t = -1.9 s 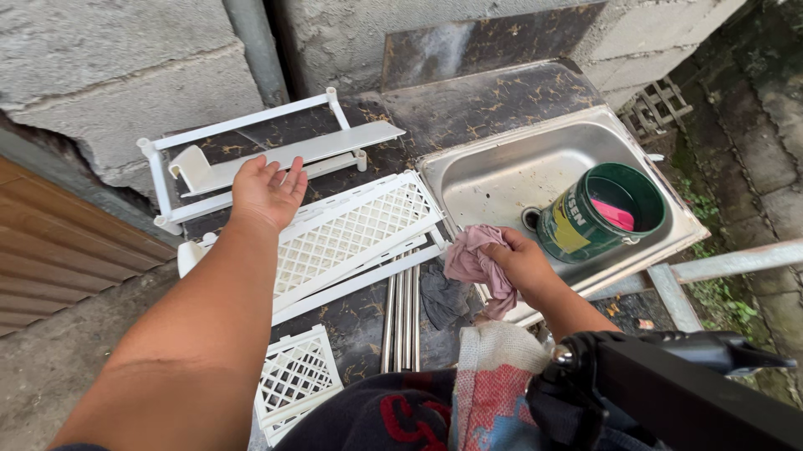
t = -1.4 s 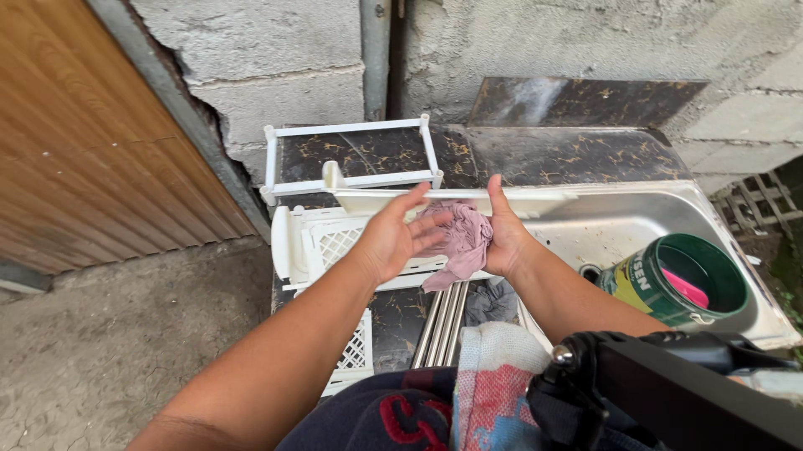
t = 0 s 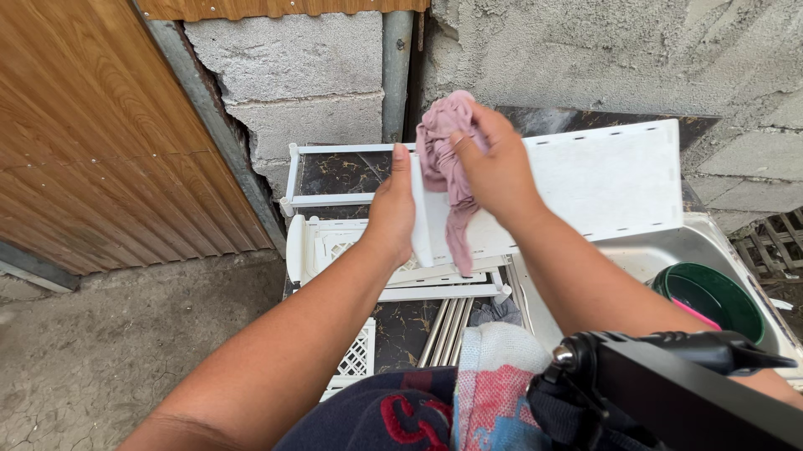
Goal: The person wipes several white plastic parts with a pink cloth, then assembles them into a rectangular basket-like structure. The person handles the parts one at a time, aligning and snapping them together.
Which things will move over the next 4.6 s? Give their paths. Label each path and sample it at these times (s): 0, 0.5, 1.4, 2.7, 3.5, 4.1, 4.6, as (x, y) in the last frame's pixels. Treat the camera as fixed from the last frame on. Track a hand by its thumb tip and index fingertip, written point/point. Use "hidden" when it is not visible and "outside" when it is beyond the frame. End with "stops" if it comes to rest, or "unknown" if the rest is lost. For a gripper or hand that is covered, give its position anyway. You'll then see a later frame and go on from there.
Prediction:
white solid plastic panel with raised end: (552, 188) (508, 154) (532, 210) (509, 200) (458, 109) (387, 110) (403, 134)
pink cloth: (445, 153) (419, 208) (478, 178) (557, 234) (553, 212) (507, 220) (526, 239)
left hand: (398, 147)/(435, 166) (376, 146)/(408, 168) (448, 199)/(451, 192) (419, 217)/(424, 208) (331, 140)/(378, 147) (420, 170)/(408, 145) (403, 187)/(407, 161)
right hand: (448, 143)/(448, 122) (436, 235)/(422, 208) (497, 211)/(489, 189) (581, 205)/(564, 200) (575, 186)/(564, 180) (512, 186)/(491, 194) (512, 221)/(501, 207)

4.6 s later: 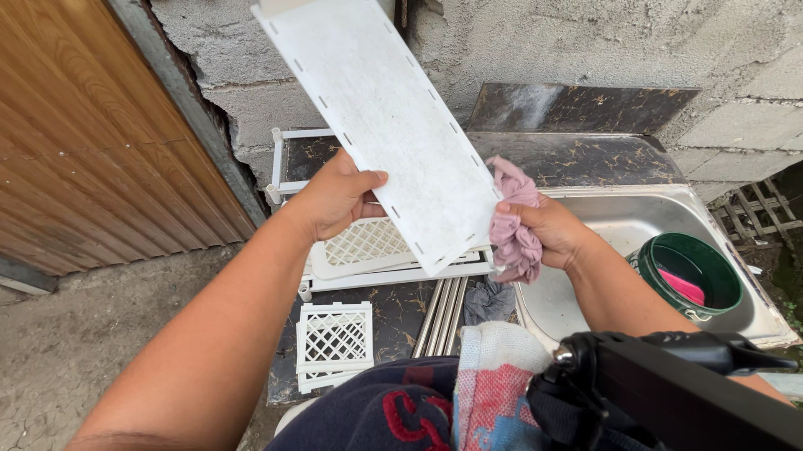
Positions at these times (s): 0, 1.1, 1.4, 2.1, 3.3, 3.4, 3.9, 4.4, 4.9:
white solid plastic panel with raised end: (383, 119) (436, 221) (426, 191) (386, 185) (340, 249) (322, 258) (321, 262) (315, 171) (272, 103)
pink cloth: (513, 223) (544, 197) (537, 194) (489, 187) (473, 167) (441, 229) (466, 231) (509, 275) (508, 288)
left hand: (385, 175)/(388, 148) (398, 203)/(397, 171) (382, 180)/(376, 169) (393, 88)/(398, 123) (390, 186)/(373, 203) (397, 189)/(375, 207) (442, 228)/(422, 238) (325, 74)/(282, 89) (64, 24)/(105, 12)
right hand: (499, 205)/(487, 191) (548, 156)/(534, 151) (547, 157)/(530, 148) (494, 153)/(488, 130) (498, 146)/(477, 135) (444, 198)/(442, 165) (467, 202)/(464, 197) (521, 271)/(522, 275) (516, 269)/(543, 248)

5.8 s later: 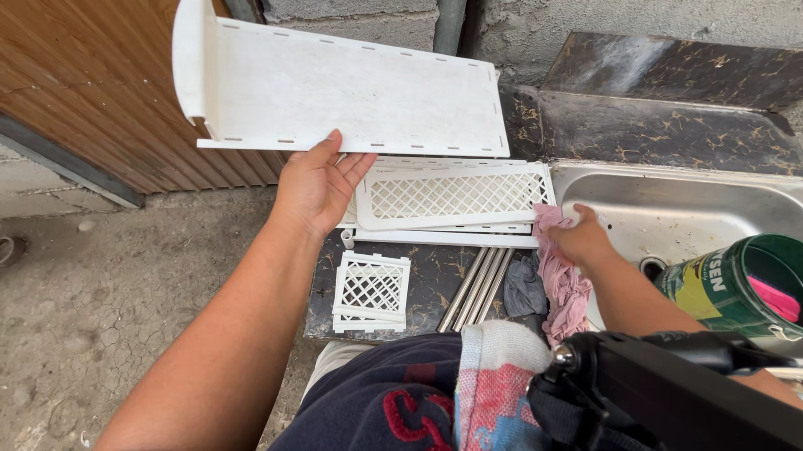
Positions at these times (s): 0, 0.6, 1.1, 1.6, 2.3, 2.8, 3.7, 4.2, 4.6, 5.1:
white solid plastic panel with raised end: (345, 94) (337, 97) (337, 93) (329, 109) (331, 107) (354, 77) (419, 111) (429, 120) stops
pink cloth: (562, 276) (558, 314) (568, 322) hidden hidden (572, 303) stops
long white lattice panel: (452, 198) (452, 198) (452, 198) (450, 194) (486, 194) (562, 119) (483, 2) outside outside outside
left hand: (334, 132)/(346, 124) (324, 132)/(334, 126) (328, 134)/(339, 129) (310, 146)/(326, 140) (305, 144)/(322, 137) (295, 100)/(321, 100) (376, 126)/(395, 126) (387, 135)/(408, 135) stops
right hand: (549, 228)/(574, 209) (547, 281)/(566, 268) (571, 290)/(587, 292) (501, 237)/(474, 205) (496, 231)/(496, 211) (602, 163)/(617, 157) (581, 57)/(593, 52) (565, 34)/(576, 15) (564, 33)/(573, 8) (575, 27)/outside

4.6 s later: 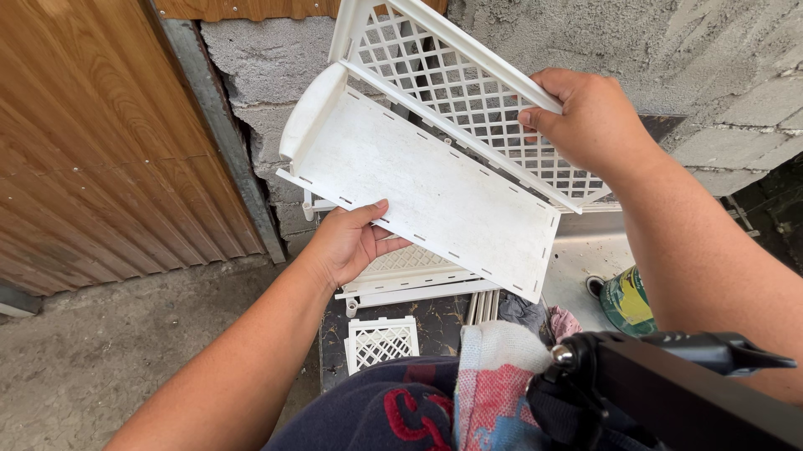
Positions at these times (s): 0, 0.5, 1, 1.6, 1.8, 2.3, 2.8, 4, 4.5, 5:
white solid plastic panel with raised end: (417, 184) (416, 186) (419, 187) (415, 189) (421, 185) (416, 163) (402, 170) (388, 172) (419, 167) (427, 185)
long white lattice panel: (464, 94) (469, 95) (470, 94) (462, 99) (464, 97) (487, 95) (501, 129) (538, 117) (516, 125) (479, 123)
left hand: (383, 199)/(396, 196) (382, 199)/(396, 196) (381, 200)/(395, 196) (381, 202)/(392, 198) (385, 199)/(395, 191) (380, 170)/(392, 165) (334, 95)/(363, 108) (335, 105)/(354, 122) (379, 131)/(383, 128) (370, 149)/(372, 136)
right hand: (520, 115)/(522, 98) (527, 111)/(531, 87) (529, 112)/(529, 87) (522, 114)/(522, 86) (517, 120)/(520, 89) (528, 114)/(537, 105) (538, 82)/(509, 101) (568, 94)/(573, 81) (539, 99)/(549, 71) (538, 127)/(551, 121)

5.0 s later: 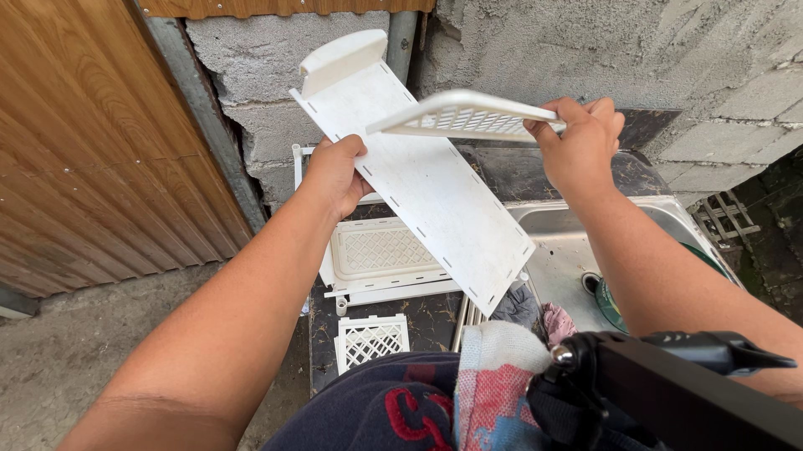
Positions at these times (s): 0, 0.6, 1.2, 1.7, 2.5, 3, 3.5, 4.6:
white solid plastic panel with raised end: (420, 182) (462, 203) (488, 183) (426, 222) (427, 159) (426, 152) (419, 148) (424, 161)
long white lattice panel: (470, 118) (473, 77) (469, 56) (486, 104) (509, 99) (509, 93) (508, 95) (497, 106)
left hand: (363, 145)/(364, 133) (398, 170)/(424, 166) (369, 157)/(327, 130) (406, 137)/(398, 138) (410, 79)/(400, 79) (417, 104)/(390, 35) (400, 94)/(372, 47) (384, 96)/(368, 76)
right hand: (531, 122)/(544, 115) (507, 144)/(500, 121) (506, 145)/(510, 119) (512, 119)/(507, 113) (545, 117)/(532, 103) (550, 117)/(535, 101) (550, 121)/(535, 102) (542, 135)/(530, 117)

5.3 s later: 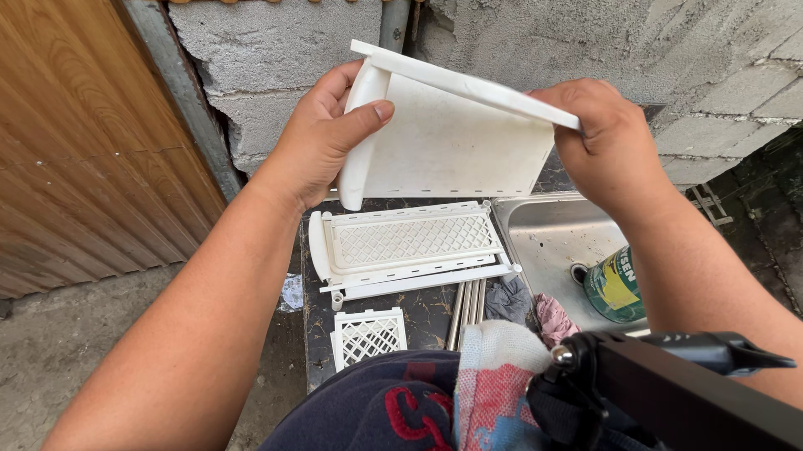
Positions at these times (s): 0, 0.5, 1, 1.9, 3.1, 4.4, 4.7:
white solid plastic panel with raised end: (452, 140) (437, 161) (421, 147) (407, 119) (435, 192) (440, 204) (431, 195)
long white lattice panel: (474, 88) (500, 114) (491, 116) (481, 150) (450, 151) (477, 172) (477, 174)
left hand: (390, 109)/(381, 70) (389, 121)/(380, 72) (338, 92)/(343, 88) (305, 71)/(325, 81) (341, 92)/(354, 115) (375, 66)/(391, 107) (369, 68)/(388, 109)
right hand: (554, 122)/(530, 103) (563, 141)/(521, 109) (555, 134)/(519, 110) (521, 144)/(493, 137) (502, 150)/(476, 112) (470, 137)/(469, 34) (461, 136)/(462, 39)

